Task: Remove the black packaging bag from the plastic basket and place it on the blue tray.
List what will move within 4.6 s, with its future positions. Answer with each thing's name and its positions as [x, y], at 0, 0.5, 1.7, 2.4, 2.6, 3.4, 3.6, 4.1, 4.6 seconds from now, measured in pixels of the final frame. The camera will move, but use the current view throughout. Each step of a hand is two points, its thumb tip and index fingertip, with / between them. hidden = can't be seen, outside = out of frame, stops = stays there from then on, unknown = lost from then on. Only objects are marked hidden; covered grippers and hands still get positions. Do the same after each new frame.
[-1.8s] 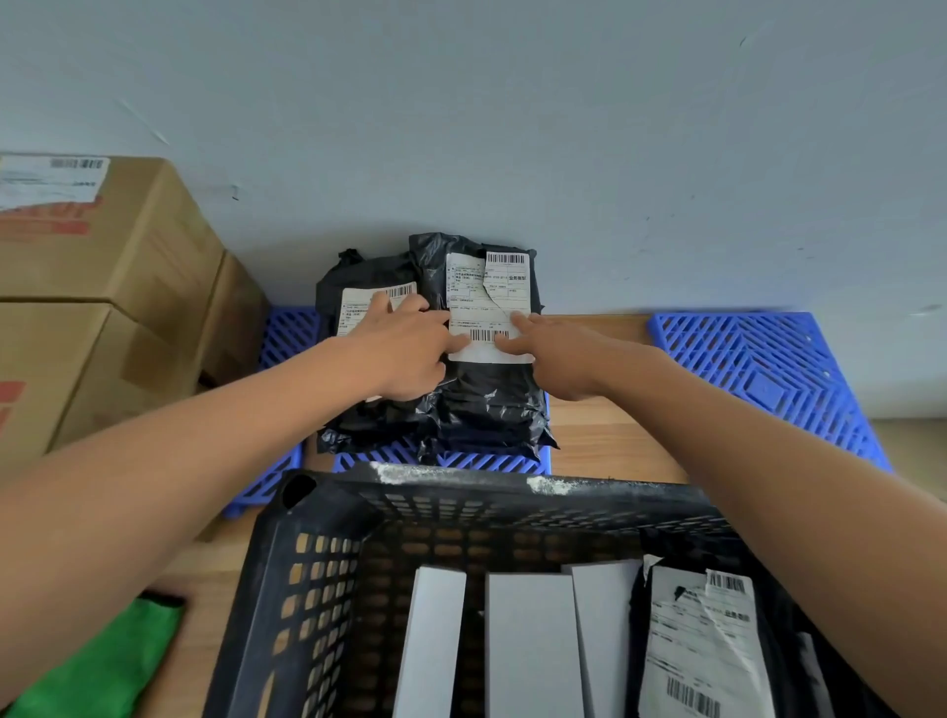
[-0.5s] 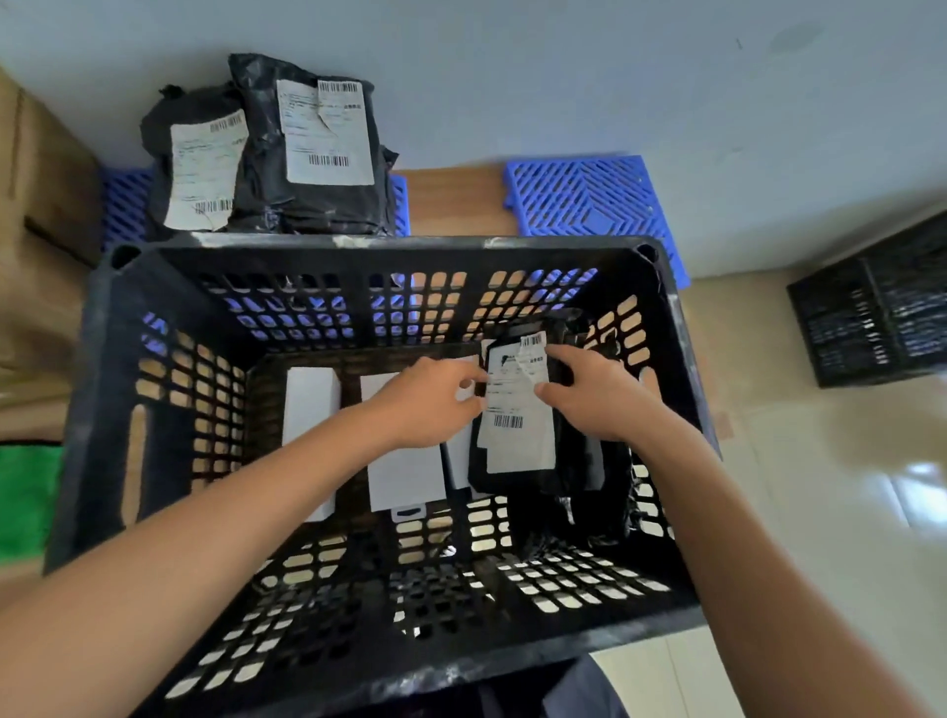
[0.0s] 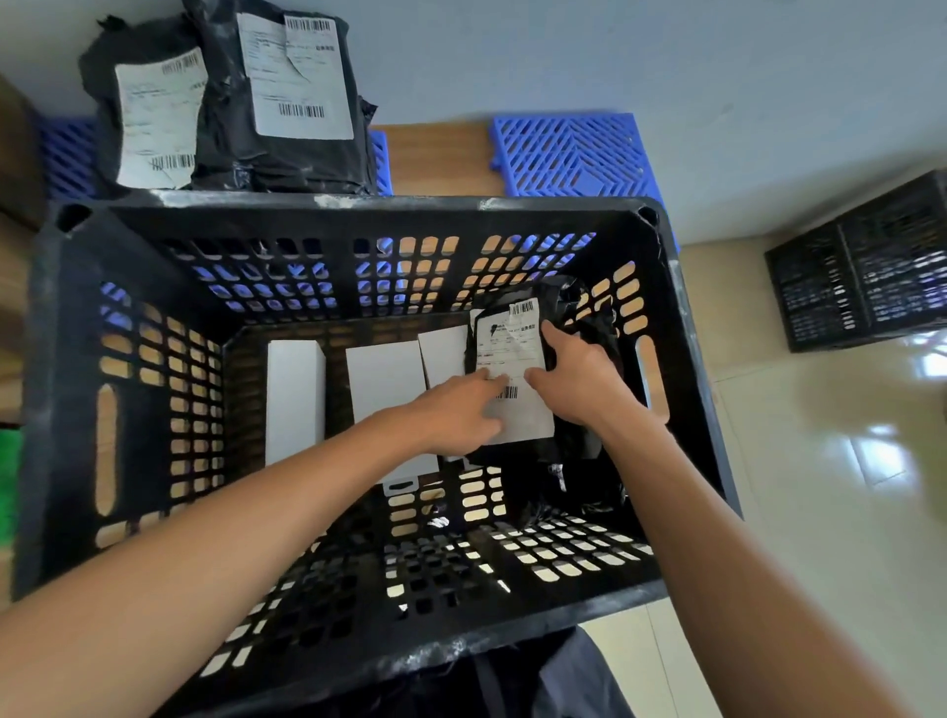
black packaging bag with white label: [512, 376] [498, 372] [526, 382] [534, 375] [488, 324] outside [62, 8] [138, 76] [170, 100]
left hand: [496, 416]/[504, 368] [480, 416]/[484, 369] [488, 440]/[493, 368] [503, 454]/[502, 365] [456, 407]/[451, 303] outside [30, 49]/outside [135, 123]/[105, 57] [166, 144]/[142, 84]
right hand: [531, 368]/[540, 319] [524, 380]/[525, 307] [585, 394]/[595, 314] [550, 435]/[576, 328] [513, 390]/[536, 265] [88, 17]/outside [134, 57]/outside [196, 113]/[150, 45] [227, 139]/[184, 86]

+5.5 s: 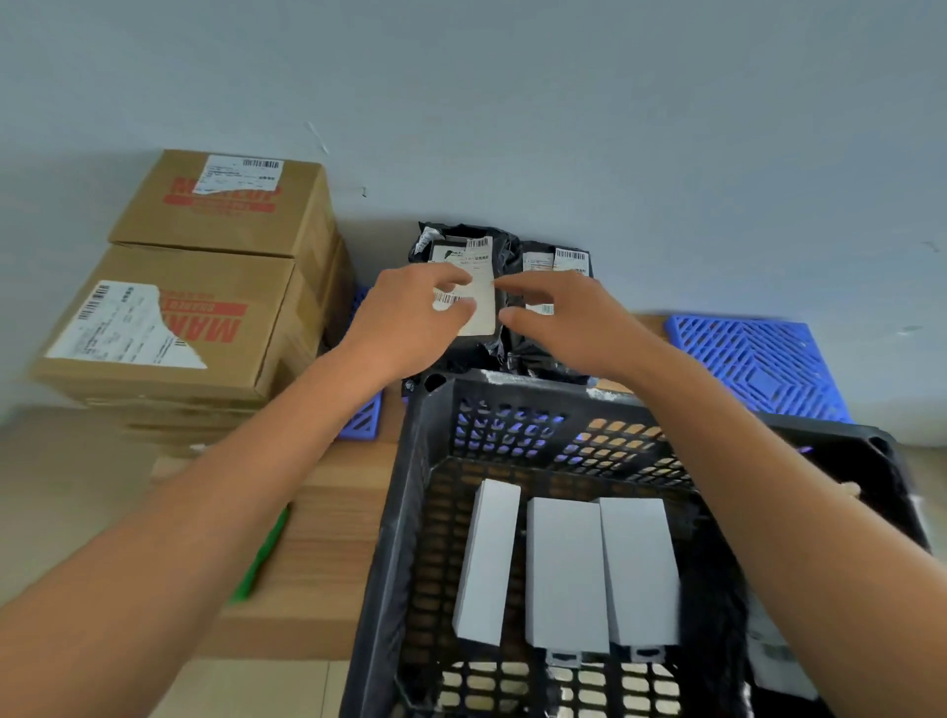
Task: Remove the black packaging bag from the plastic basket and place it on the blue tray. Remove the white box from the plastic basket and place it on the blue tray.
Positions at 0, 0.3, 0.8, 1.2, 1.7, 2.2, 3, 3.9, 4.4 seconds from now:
white box: [488, 561] [488, 561] [488, 561] [488, 561] [485, 549] [537, 540] [716, 554] outside outside
left hand: [472, 295]/[470, 275] [542, 395]/[545, 364] [559, 548]/[541, 506] [512, 563]/[526, 495] [502, 575]/[517, 512] [547, 566]/[547, 482] [718, 592]/[707, 495] outside outside
right hand: [503, 308]/[494, 278] [587, 430]/[570, 389] [621, 560]/[604, 522] [583, 563]/[570, 534] [574, 564]/[563, 542] [600, 558]/[596, 499] [774, 591]/[784, 506] outside outside

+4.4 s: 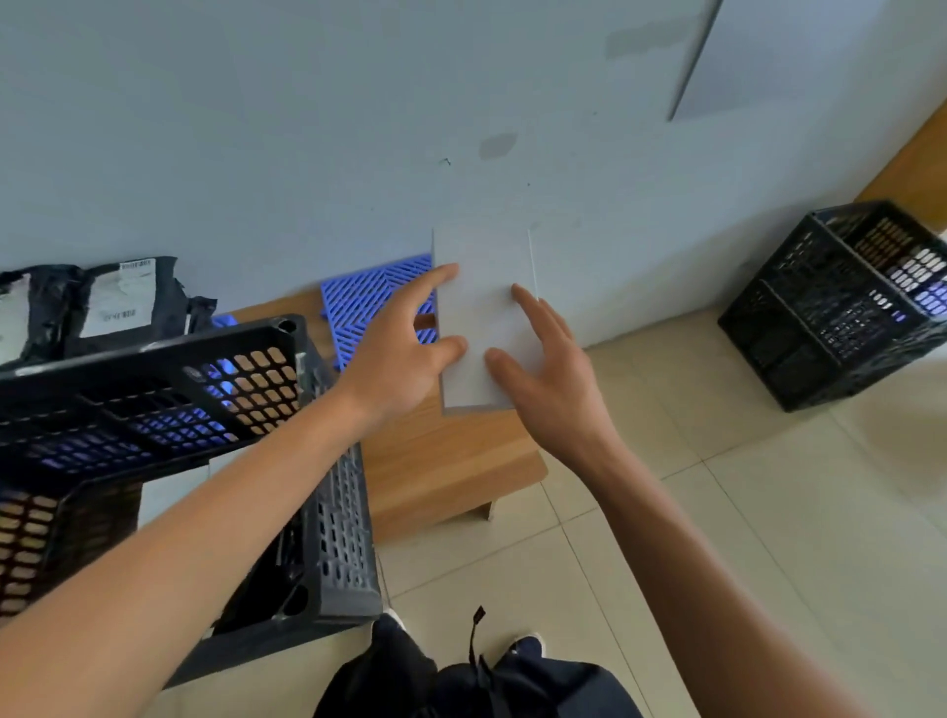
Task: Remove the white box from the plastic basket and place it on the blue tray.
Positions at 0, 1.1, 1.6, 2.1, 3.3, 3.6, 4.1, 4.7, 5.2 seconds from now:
white box: [487, 315] [443, 281] [374, 315] [361, 329] [353, 323] stops
left hand: [465, 334]/[454, 265] [430, 294]/[416, 264] [365, 331]/[348, 309] [347, 347]/[332, 328] [379, 344]/[360, 338] [406, 396]/[392, 390] [425, 585]/[388, 562] outside outside
right hand: [497, 348]/[517, 282] [467, 294]/[454, 264] [399, 326]/[383, 302] [377, 343]/[367, 320] [401, 318]/[382, 310] [410, 345]/[386, 336] [423, 504]/[386, 493] [126, 677]/[64, 665] outside

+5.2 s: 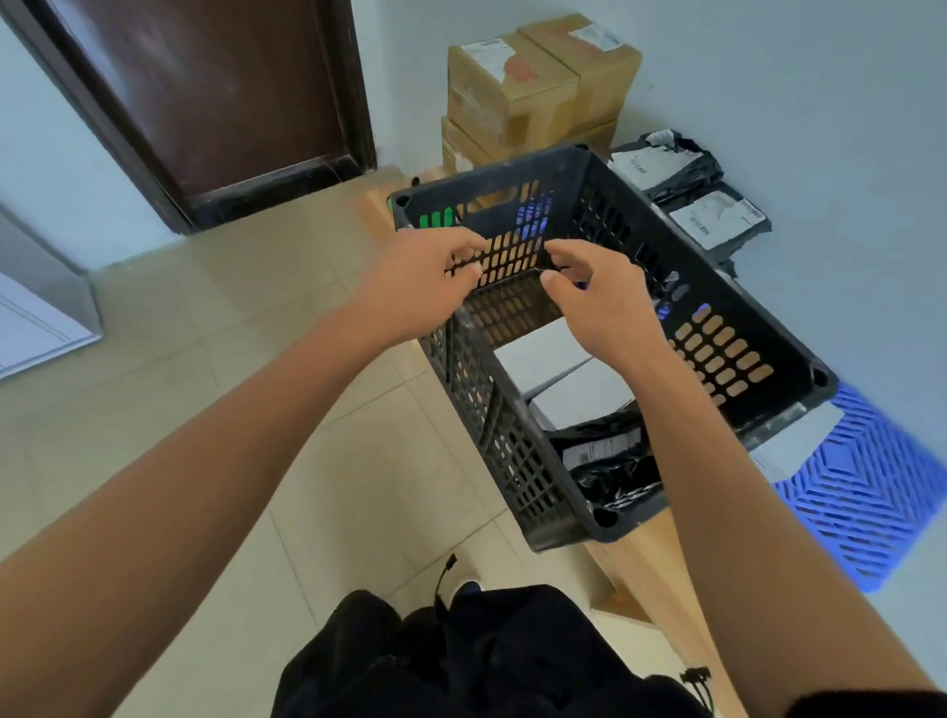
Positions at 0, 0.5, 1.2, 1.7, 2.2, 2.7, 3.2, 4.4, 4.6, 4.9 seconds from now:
white box with hang tab: [543, 355] [543, 355] [543, 355] [547, 352] [542, 350] [546, 333] [576, 284] [630, 283] [702, 343] [945, 661]
left hand: [476, 261]/[484, 238] [546, 210]/[562, 199] [588, 280]/[597, 277] [555, 317]/[567, 310] [538, 326]/[558, 325] [534, 320]/[571, 305] [554, 274]/[590, 238] [599, 275]/[657, 223] [659, 324]/[742, 270] [847, 573]/outside
right hand: [549, 272]/[549, 240] [592, 256]/[600, 241] [595, 335]/[606, 330] [582, 362]/[590, 365] [562, 351]/[570, 353] [553, 336]/[569, 333] [588, 293]/[622, 277] [613, 337]/[665, 328] [674, 405]/[755, 409] outside

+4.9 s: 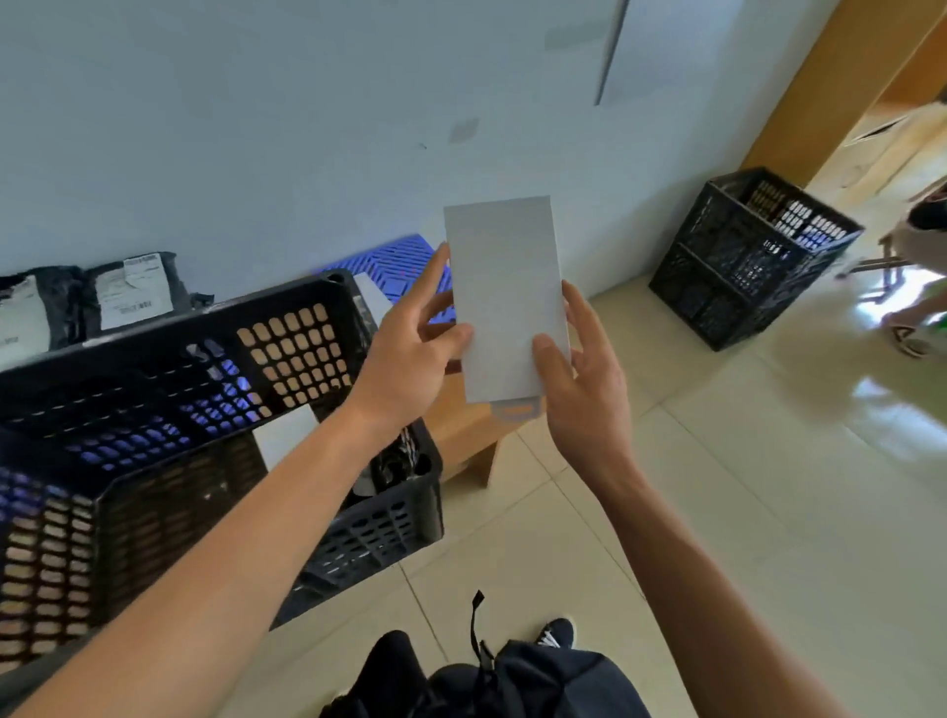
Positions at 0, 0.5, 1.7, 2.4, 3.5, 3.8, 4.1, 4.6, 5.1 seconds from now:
white box with hang tab: [507, 299] [687, 272] [486, 223] [412, 272] [401, 292] [402, 290] [395, 282] stops
left hand: [464, 323]/[441, 242] [654, 286]/[649, 231] [465, 239]/[459, 210] [401, 284]/[387, 274] [406, 321]/[390, 306] [412, 323]/[399, 312] [426, 320]/[416, 315] [447, 306]/[432, 296] [467, 266]/[440, 252]
right hand: [545, 337]/[567, 281] [716, 298]/[727, 254] [511, 241]/[495, 216] [435, 276]/[418, 262] [422, 303]/[409, 288] [434, 308]/[418, 295] [455, 302]/[438, 292] [481, 285]/[468, 285] [477, 252]/[457, 243]

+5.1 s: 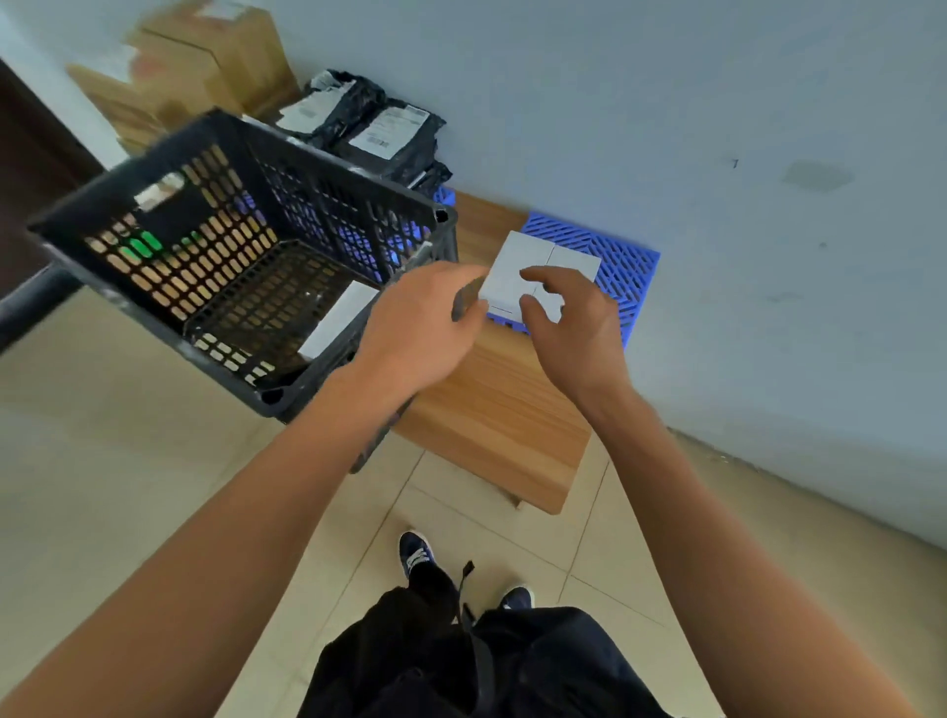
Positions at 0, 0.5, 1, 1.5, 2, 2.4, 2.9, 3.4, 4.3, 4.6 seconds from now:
white box with hang tab: [337, 320] [337, 320] [337, 320] [337, 320] [337, 320] [345, 321] [356, 331] [347, 320] [261, 227] [192, 191]
left hand: [485, 298]/[487, 263] [243, 261]/[251, 229] [172, 210]/[192, 187] [263, 204]/[281, 199] [310, 256]/[327, 254] [330, 288]/[346, 277] [337, 305]/[353, 301] [331, 296]/[353, 281] [259, 206]/[286, 180] [210, 165]/[214, 132]
right hand: [532, 298]/[527, 273] [302, 260]/[297, 227] [236, 224]/[247, 191] [303, 233]/[325, 214] [348, 288]/[377, 281] [362, 302]/[384, 301] [363, 309]/[388, 312] [353, 308]/[380, 311] [285, 216]/[337, 199] [210, 210]/[279, 180]

